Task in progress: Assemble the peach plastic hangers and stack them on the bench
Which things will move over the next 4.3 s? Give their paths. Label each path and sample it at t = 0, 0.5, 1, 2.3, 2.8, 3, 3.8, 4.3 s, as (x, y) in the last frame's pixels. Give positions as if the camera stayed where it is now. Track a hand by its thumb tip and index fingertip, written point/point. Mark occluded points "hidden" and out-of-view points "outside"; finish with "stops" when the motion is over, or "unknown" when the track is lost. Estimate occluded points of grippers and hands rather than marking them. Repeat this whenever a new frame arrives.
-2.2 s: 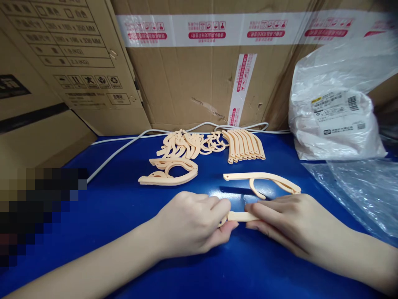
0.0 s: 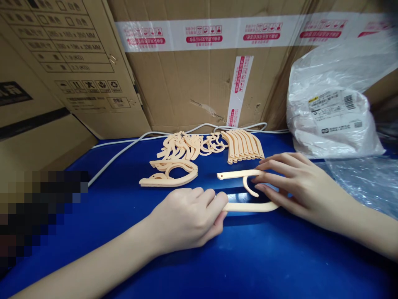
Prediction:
peach plastic folding hanger: (252, 191) (258, 208) (261, 208) (255, 206) (255, 205) (255, 203) (248, 208) (232, 224)
small peach hanger clip: hidden (205, 208) (223, 208) (227, 215) (237, 213) (241, 219) (230, 204) (226, 198)
left hand: (223, 211)/(217, 208) (213, 232)/(216, 230) (219, 229)/(236, 213) (232, 252)/(236, 215) (226, 238)/(237, 220) (224, 230)/(238, 222) (221, 202)/(227, 198) (228, 207)/(228, 187)
right hand: (262, 187)/(254, 185) (261, 189)/(251, 188) (261, 187)/(250, 184) (256, 189)/(245, 181) (255, 191)/(244, 182) (255, 191)/(244, 181) (254, 208)/(237, 197) (251, 252)/(234, 225)

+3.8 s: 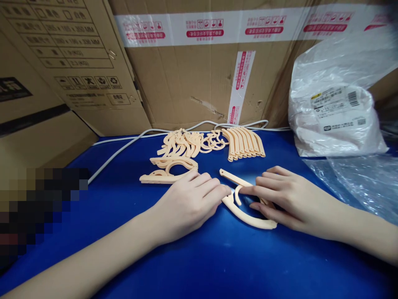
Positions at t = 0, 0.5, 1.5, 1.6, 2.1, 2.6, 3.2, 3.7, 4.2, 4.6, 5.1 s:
peach plastic folding hanger: (248, 204) (232, 220) (219, 210) (218, 211) (219, 211) (215, 208) (215, 208) (215, 208) (224, 209) (226, 211) (217, 210)
small peach hanger clip: (230, 201) (225, 195) (228, 193) (229, 192) (229, 192) (227, 192) (226, 193) (226, 193) (230, 192) (234, 191) (228, 191)
small peach hanger clip: hidden hidden hidden hidden hidden (167, 145) (168, 144) (160, 127) (246, 189) (259, 204) (259, 215)
left hand: (220, 198)/(227, 195) (227, 204)/(228, 183) (216, 194)/(224, 196) (216, 193)/(222, 196) (218, 188)/(227, 187) (168, 145)/(160, 150) (172, 149)/(165, 154) (165, 139)/(160, 144) (244, 217)/(236, 227) (232, 199)/(230, 206) (219, 192)/(218, 192)
right hand: (254, 205)/(237, 194) (251, 247)/(233, 221) (252, 212)/(254, 211) (253, 221)/(260, 225) (253, 228)/(246, 225) (255, 224)/(252, 225) (253, 223)/(253, 225) (253, 222)/(253, 218) (262, 246)/(239, 196) (258, 206)/(256, 204) (262, 210)/(265, 222)

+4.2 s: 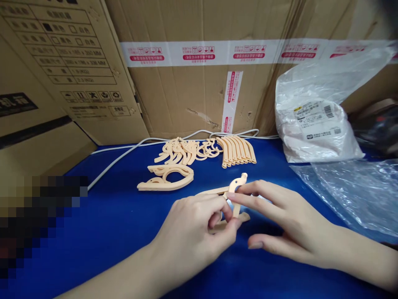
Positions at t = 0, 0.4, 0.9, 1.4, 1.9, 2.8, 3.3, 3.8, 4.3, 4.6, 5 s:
peach plastic folding hanger: (216, 212) (218, 214) (212, 214) (209, 214) (209, 214) (215, 208) (223, 202) stops
small peach hanger clip: (236, 193) (247, 206) (249, 217) (252, 206) (246, 196) (246, 194) (251, 196) (256, 197) (252, 199) (251, 200) (252, 204)
left hand: (234, 219)/(227, 229) (223, 202)/(222, 209) (213, 197)/(212, 197) (211, 193)/(209, 196) (208, 191)/(211, 193) (230, 231)/(224, 227) (228, 212)/(227, 214) (229, 213)/(227, 215) (229, 217)/(237, 212) (228, 216)/(240, 209) (228, 217)/(240, 203)
right hand: (249, 243)/(229, 199) (246, 208)/(245, 207) (252, 213)/(255, 223) (245, 212)/(244, 210) (248, 201)/(254, 206) (249, 195)/(260, 205) (252, 194)/(262, 209) (248, 206)/(248, 203) (250, 207)/(257, 217) (251, 209)/(256, 214) (249, 211)/(255, 210)

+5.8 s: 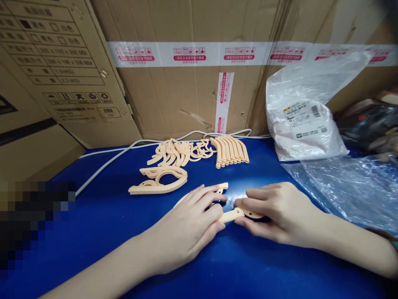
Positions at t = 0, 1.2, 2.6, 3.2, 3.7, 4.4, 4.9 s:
peach plastic folding hanger: (219, 208) (212, 210) (212, 214) (211, 219) (220, 223) (227, 216) (223, 199)
small peach hanger clip: hidden (211, 184) (214, 193) (211, 196) (210, 202) (210, 219) (208, 207)
small peach hanger clip: (252, 213) (244, 200) (228, 220) (230, 220) (229, 204) (212, 201) (209, 188)
left hand: (222, 224)/(225, 223) (212, 206)/(218, 182) (212, 215)/(223, 189) (207, 194)/(217, 189) (200, 203)/(220, 195) (217, 239)/(222, 185) (217, 218)/(218, 180)
right hand: (240, 218)/(239, 216) (240, 235)/(229, 196) (238, 233)/(225, 222) (245, 230)/(228, 223) (241, 198)/(235, 199) (241, 251)/(222, 224) (241, 191)/(240, 198)

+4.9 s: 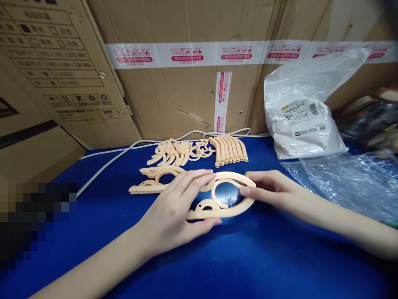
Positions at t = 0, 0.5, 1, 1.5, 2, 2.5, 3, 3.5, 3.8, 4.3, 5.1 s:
peach plastic folding hanger: (221, 197) (221, 197) (221, 199) (221, 200) (222, 201) (220, 199) (174, 175) (160, 174) stops
small peach hanger clip: (206, 205) (206, 205) (206, 209) (205, 210) (205, 211) (203, 209) (154, 183) hidden hidden hidden hidden
small peach hanger clip: (207, 187) (207, 187) (207, 190) (208, 191) (208, 191) (206, 189) (155, 168) hidden hidden hidden hidden
left hand: (216, 216)/(216, 179) (216, 218)/(218, 177) (217, 220)/(218, 177) (216, 221)/(218, 179) (210, 217)/(218, 178) (215, 219)/(216, 176) (167, 192)/(175, 157) (157, 186)/(158, 158) (158, 188)/(160, 161) (159, 190)/(162, 161) (159, 191)/(164, 160)
right hand: (238, 189)/(238, 196) (237, 191)/(240, 199) (236, 194)/(238, 201) (236, 195)/(245, 204) (237, 195)/(244, 205) (235, 195)/(237, 202) (238, 207)/(226, 190) (235, 230)/(221, 196) stops

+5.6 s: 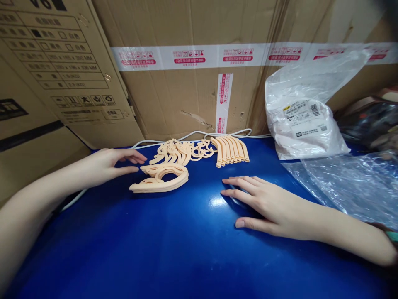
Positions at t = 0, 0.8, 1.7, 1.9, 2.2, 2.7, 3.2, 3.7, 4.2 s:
left hand: (146, 167)/(146, 161) (149, 170)/(150, 166) (151, 171)/(152, 168) (149, 172)/(151, 167) (140, 170)/(148, 164) (126, 183)/(131, 179) (139, 191)/(138, 189) (140, 191)/(135, 193) (138, 190)/(135, 190)

